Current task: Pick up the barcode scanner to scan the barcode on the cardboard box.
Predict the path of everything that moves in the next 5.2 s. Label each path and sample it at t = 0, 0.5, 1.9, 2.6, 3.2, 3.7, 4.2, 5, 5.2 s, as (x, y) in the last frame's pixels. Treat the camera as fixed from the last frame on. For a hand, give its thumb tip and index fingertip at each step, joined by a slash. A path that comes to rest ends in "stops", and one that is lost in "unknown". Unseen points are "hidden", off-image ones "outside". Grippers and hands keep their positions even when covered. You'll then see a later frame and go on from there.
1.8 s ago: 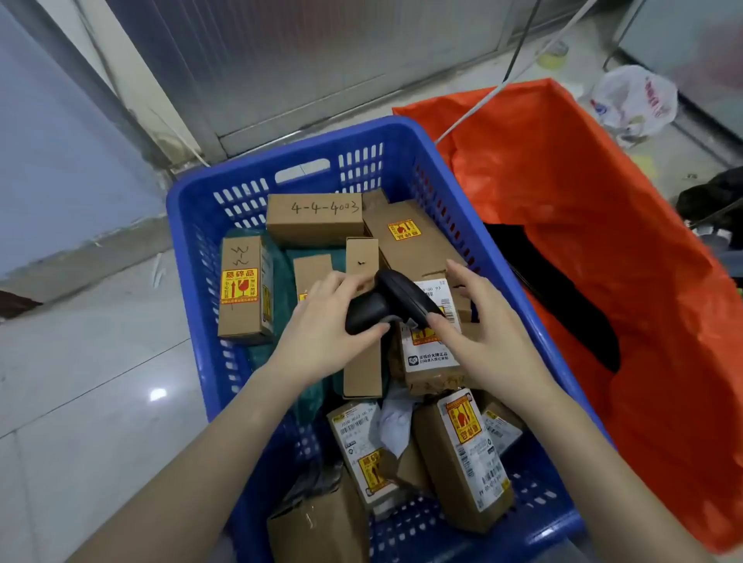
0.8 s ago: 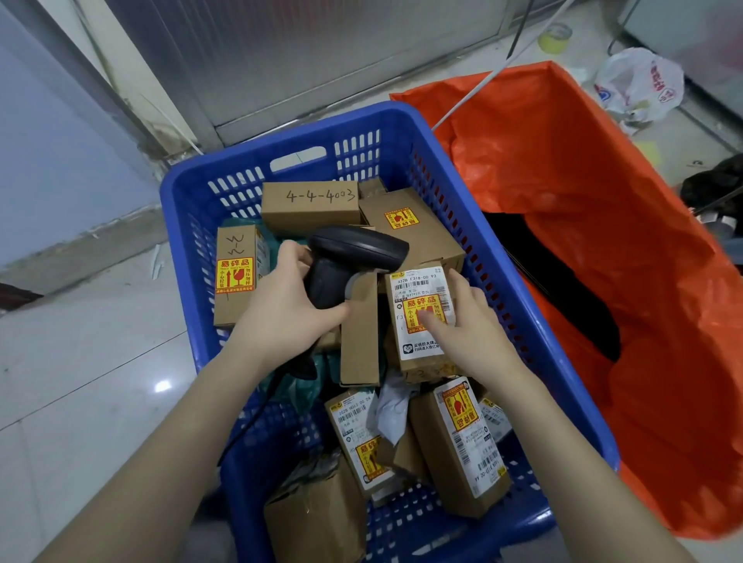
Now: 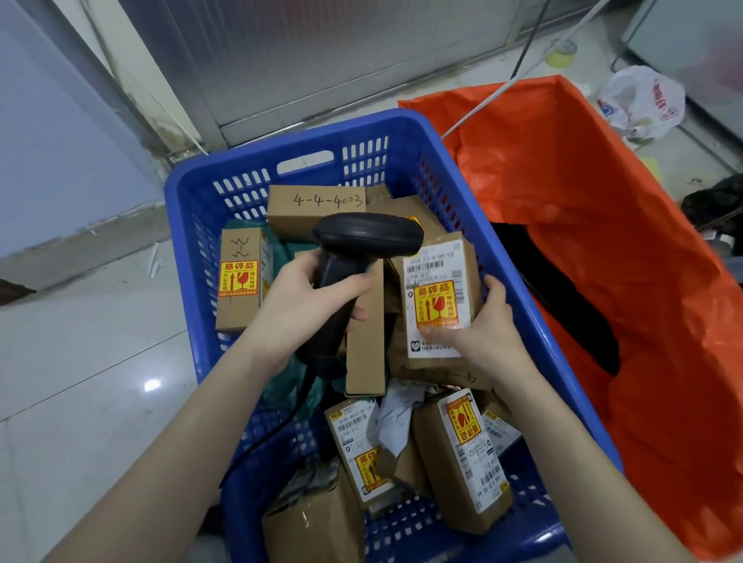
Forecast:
black barcode scanner: (351, 255) (334, 242) (361, 256) (357, 254) (340, 246) (329, 265) (326, 265) (335, 273) (336, 276)
small cardboard box with shipping label: (440, 300) (419, 279) (464, 277) (462, 279) (448, 287) (432, 325) (432, 335) (429, 323) (429, 323)
left hand: (372, 275)/(361, 261) (367, 261)/(363, 250) (398, 276)/(384, 283) (393, 273)/(379, 283) (371, 272)/(371, 259) (363, 287)/(362, 274) (360, 287)/(356, 277) (368, 294)/(366, 288) (368, 297)/(366, 292)
right hand: (418, 331)/(480, 270) (393, 318)/(440, 259) (442, 271)/(487, 253) (440, 273)/(484, 257) (439, 279)/(476, 265) (424, 310)/(465, 289) (432, 319)/(462, 307) (387, 314)/(410, 266) (376, 326)/(402, 271)

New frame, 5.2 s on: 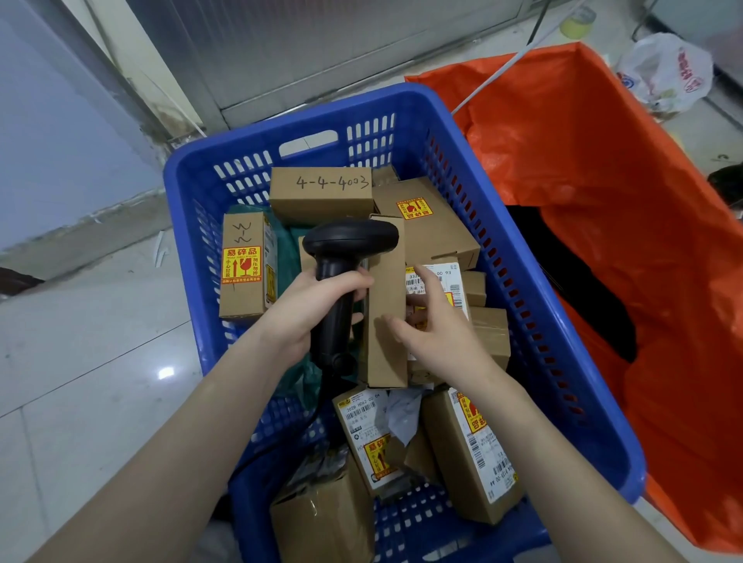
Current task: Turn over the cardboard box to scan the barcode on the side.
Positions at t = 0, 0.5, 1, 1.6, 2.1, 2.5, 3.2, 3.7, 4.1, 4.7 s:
black barcode scanner: (341, 260) (346, 254) (357, 245) (328, 228) (334, 228) (301, 215) (300, 216) (319, 220) (329, 226) (336, 237)
flat cardboard power adapter box: (387, 302) (394, 300) (405, 294) (425, 266) (429, 266) (398, 234) (399, 209) (441, 221) (450, 230) (451, 236)
left hand: (375, 281)/(373, 277) (382, 278)/(379, 270) (398, 273)/(394, 267) (362, 252)/(367, 241) (370, 253)/(382, 240) (342, 231)/(338, 224) (347, 232)/(339, 227) (353, 238)/(353, 227) (361, 243)/(359, 240) (372, 249)/(358, 252)
right hand: (383, 312)/(410, 255) (383, 297)/(412, 253) (393, 287)/(433, 249) (459, 243)/(468, 235) (463, 235)/(458, 230) (448, 252)/(470, 214) (439, 248)/(432, 215) (457, 237)/(470, 208) (466, 231)/(477, 212) (468, 232)/(480, 213)

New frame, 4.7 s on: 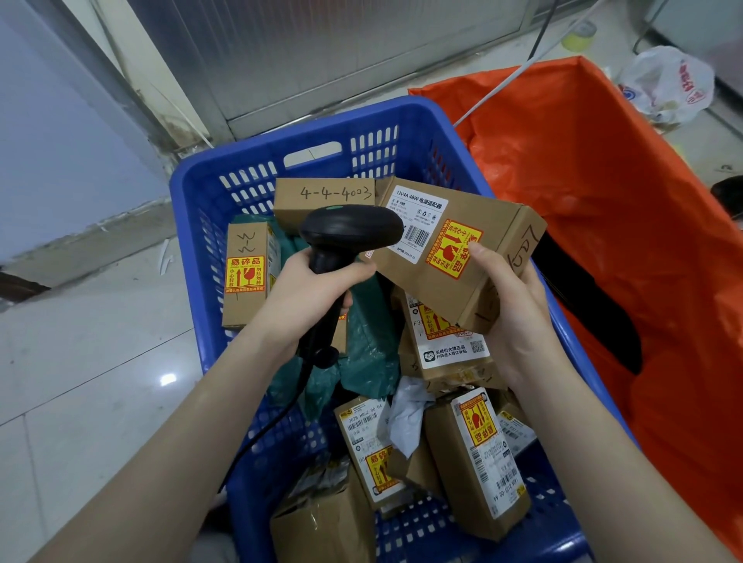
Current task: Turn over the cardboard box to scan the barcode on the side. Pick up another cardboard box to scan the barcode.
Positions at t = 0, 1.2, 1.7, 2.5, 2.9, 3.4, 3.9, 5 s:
black barcode scanner: (339, 248) (345, 255) (337, 249) (345, 254) (341, 257) (314, 251) (290, 257) (302, 253)
flat cardboard power adapter box: (454, 250) (456, 250) (450, 250) (405, 285) (397, 283) (388, 281) (380, 278) (389, 335)
small cardboard box with two fragile stickers: (338, 318) (338, 318) (338, 318) (338, 318) (338, 318) (338, 318) (338, 318) (309, 295)
left hand: (374, 261)/(361, 263) (367, 278)/(357, 281) (365, 267)/(356, 269) (383, 277)/(382, 265) (378, 278)/(373, 272) (352, 264)/(345, 263) (326, 271)/(319, 267) (333, 267)/(330, 264)
right hand: (471, 245)/(483, 226) (471, 245)/(483, 230) (464, 246)/(477, 230) (389, 295)/(427, 249) (391, 317)/(420, 271) (385, 328)/(411, 281) (374, 297)/(379, 264) (322, 302)/(354, 269)

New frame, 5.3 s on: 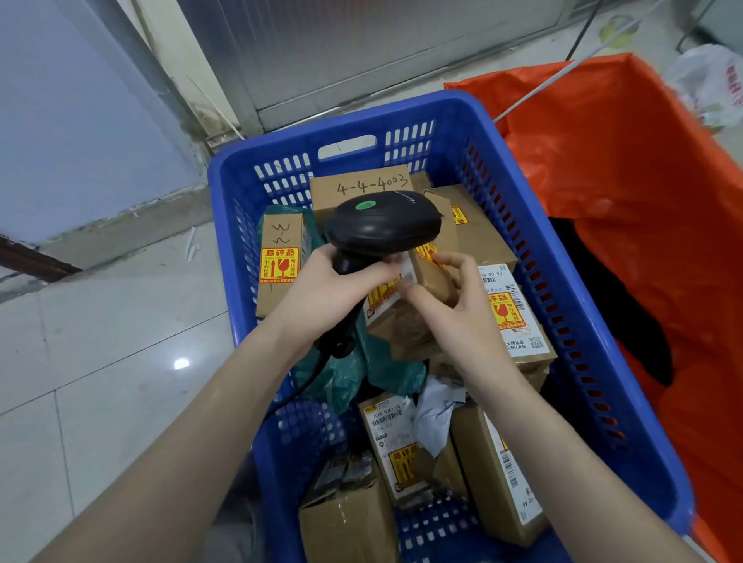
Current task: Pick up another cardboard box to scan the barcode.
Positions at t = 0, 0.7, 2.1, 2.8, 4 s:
black barcode scanner: (369, 241) (345, 221) (370, 227) (373, 231) (372, 235)
small cardboard box with two fragile stickers: (407, 288) (434, 248) (449, 269) (471, 250) (472, 246)
left hand: (403, 264)/(400, 245) (384, 236)/(379, 227) (410, 259)/(405, 247) (407, 248)/(399, 243) (408, 254)/(398, 263)
right hand: (396, 274)/(422, 250) (460, 285)/(469, 246) (453, 269)/(459, 258) (442, 266)/(485, 232) (445, 263)/(489, 230)

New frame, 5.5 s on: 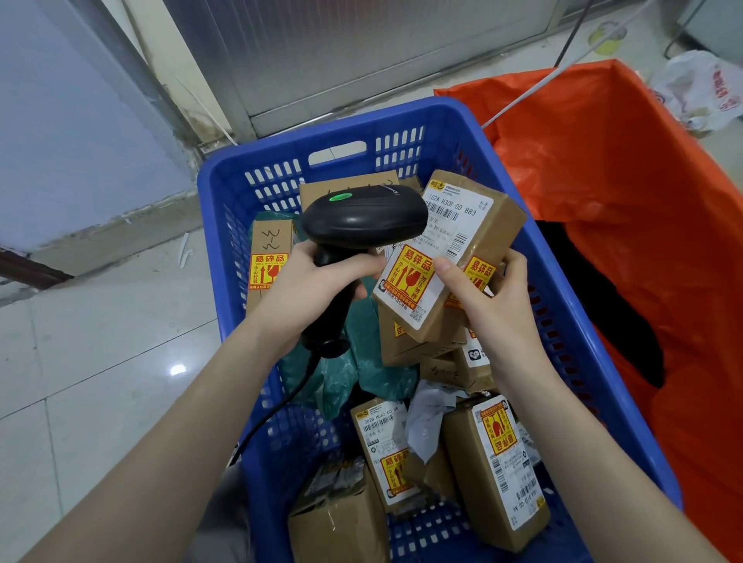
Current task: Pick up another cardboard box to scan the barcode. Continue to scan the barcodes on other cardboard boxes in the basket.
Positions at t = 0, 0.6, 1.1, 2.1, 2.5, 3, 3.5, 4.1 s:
black barcode scanner: (351, 237) (346, 244) (315, 253) (302, 256) (304, 255) (337, 257) (358, 266) (362, 282)
small cardboard box with two fragile stickers: (448, 252) (403, 248) (376, 278) (348, 322) (350, 322) stops
left hand: (383, 261)/(379, 261) (375, 267)/(369, 243) (345, 270)/(340, 267) (330, 272)/(327, 270) (330, 269)/(328, 267) (363, 274)/(355, 270) (384, 286)/(373, 258) (362, 318)/(343, 271)
right hand: (439, 264)/(479, 237) (386, 296)/(432, 237) (348, 325)/(388, 255) (332, 368)/(366, 294) (344, 341)/(368, 288) (388, 286)/(414, 208) (390, 280)/(407, 241) (395, 295)/(405, 256)

